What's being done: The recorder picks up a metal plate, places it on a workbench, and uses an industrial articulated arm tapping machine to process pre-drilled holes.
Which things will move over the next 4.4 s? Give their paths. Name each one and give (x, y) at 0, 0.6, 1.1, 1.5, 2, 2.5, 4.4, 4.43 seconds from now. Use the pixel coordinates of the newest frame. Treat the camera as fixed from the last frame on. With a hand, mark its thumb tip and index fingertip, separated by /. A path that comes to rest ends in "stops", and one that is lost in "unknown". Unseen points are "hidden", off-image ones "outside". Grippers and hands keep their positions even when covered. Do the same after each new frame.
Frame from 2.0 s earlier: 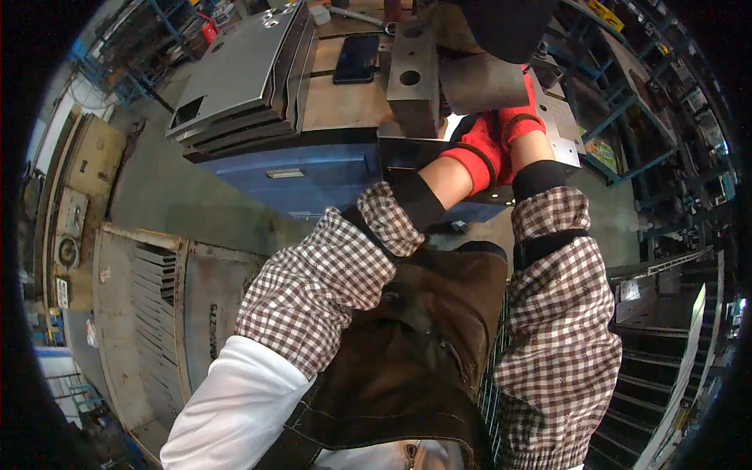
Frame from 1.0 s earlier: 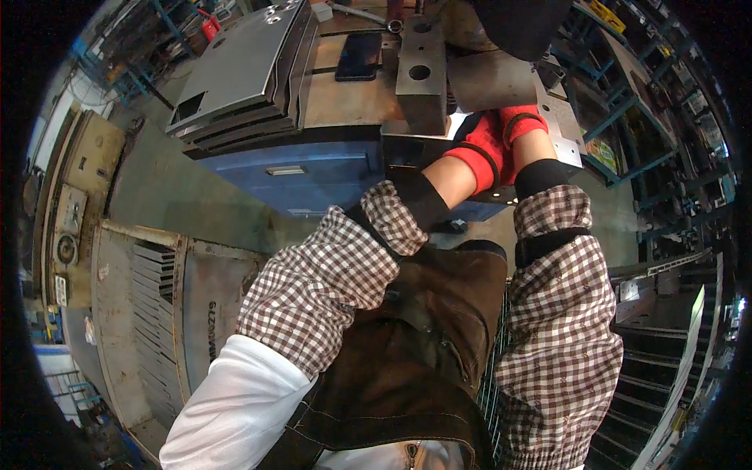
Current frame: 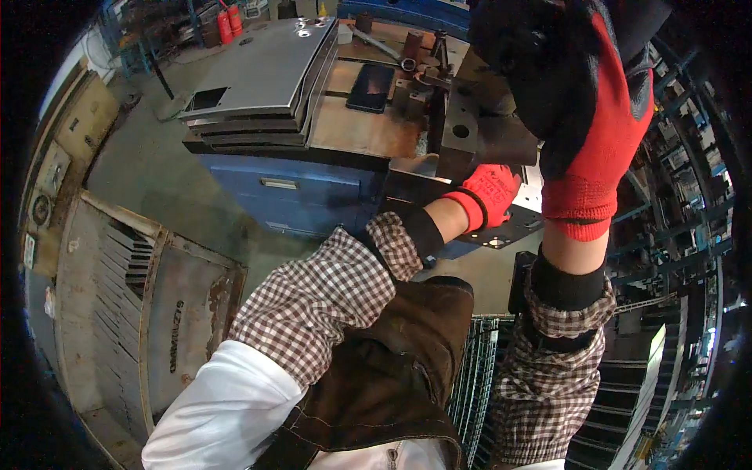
articulated tapping machine head: (523, 53) (524, 50) (528, 39) (588, 43) (647, 58) (639, 73) (619, 111) (620, 113)
left hand: (501, 219)/(502, 187) (508, 218)/(494, 189) (502, 215)/(503, 187) (504, 212)/(502, 184) (506, 213)/(510, 175) stops
right hand: (570, 47)/(579, 14) (563, 51)/(580, 8) (580, 11)/outside unknown

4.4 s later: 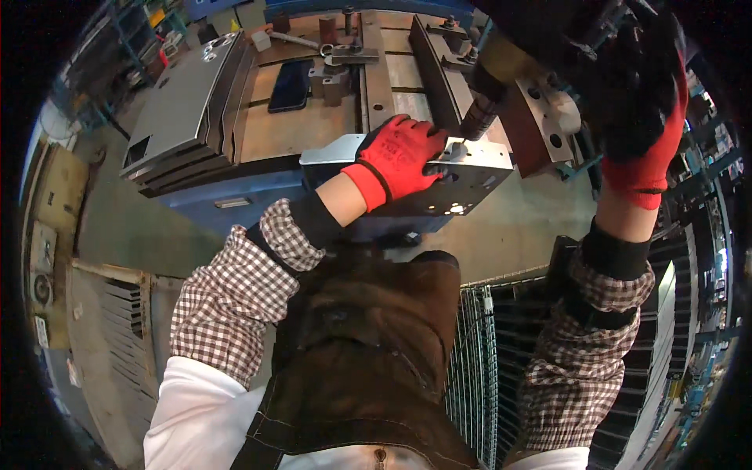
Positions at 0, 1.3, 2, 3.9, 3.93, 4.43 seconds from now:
right hand: (631, 58)/(650, 22) (617, 37)/(640, 1) (660, 93)/(668, 67) (494, 152)/(494, 141) (494, 152)/(494, 141) (523, 150)/(520, 138)

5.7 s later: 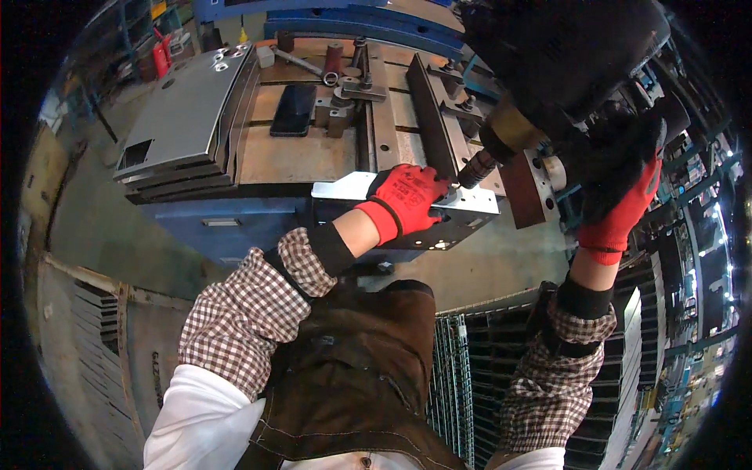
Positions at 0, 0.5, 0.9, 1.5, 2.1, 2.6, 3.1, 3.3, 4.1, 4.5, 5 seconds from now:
shiny metal plate with holes: (404, 213) (404, 211) (400, 214) (409, 224) (409, 172) (424, 140) (413, 138) (404, 138) stops
articulated tapping machine head: (562, 61) (561, 55) (582, 40) (599, 15) (599, 15) (599, 15) (599, 15) (599, 15) (593, 27) (578, 32) (571, 42)
left hand: (435, 219)/(443, 183) (435, 219)/(443, 183) (431, 218)/(442, 181) (399, 222)/(409, 156) (303, 190)/(312, 168) (300, 140)/(306, 126) (441, 202)/(452, 152) (446, 199)/(456, 152) (455, 200)/(465, 147) stops
right hand: (632, 146)/(633, 121) (650, 142)/(636, 116) (700, 114)/(684, 76) (460, 241)/(463, 232) (493, 168)/(487, 155) (476, 144)/(470, 141) (528, 121)/(515, 116) (688, 122)/(670, 79) (661, 52)/(657, 24) (656, 67)/(655, 40) (633, 73)/(638, 45)

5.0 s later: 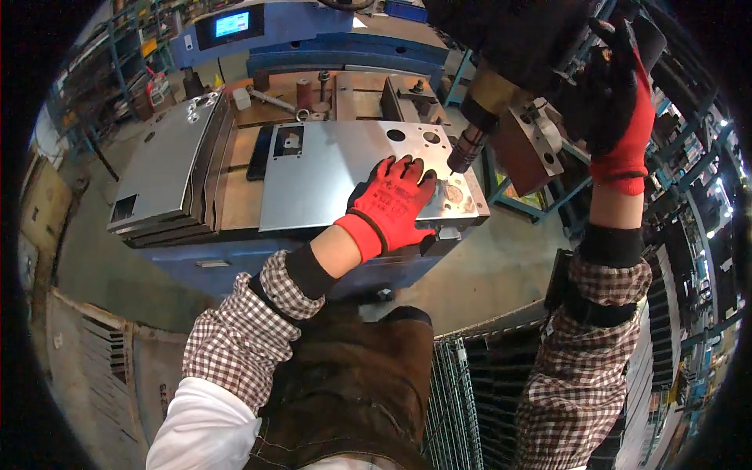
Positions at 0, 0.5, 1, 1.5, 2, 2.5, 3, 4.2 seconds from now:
articulated tapping machine head: (523, 38) (520, 34) (522, 41) (524, 49) (523, 54) (521, 55) (519, 52) (528, 44)
right hand: (599, 58)/(600, 22) (601, 51)/(596, 20) (586, 66)/(592, 36) (617, 62)/(613, 37) (626, 69)/(620, 41) (631, 69)/(623, 39) (635, 68)/(624, 38) (473, 186)/(460, 175)

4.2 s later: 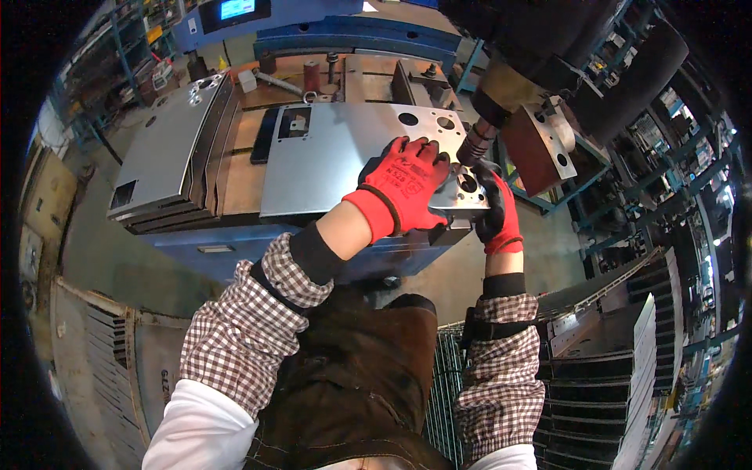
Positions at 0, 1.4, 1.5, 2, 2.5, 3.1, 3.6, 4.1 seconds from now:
articulated tapping machine head: (550, 35) (550, 35) (550, 35) (547, 21) (550, 17) (551, 12) (555, 3) (546, 12)
right hand: (485, 175)/(472, 163) (499, 169)/(492, 157) (532, 168)/(526, 156) (665, 96)/(655, 58) (630, 73)/(628, 52) (634, 68)/(630, 50) (633, 47)/(628, 29) (632, 40)/(618, 10)

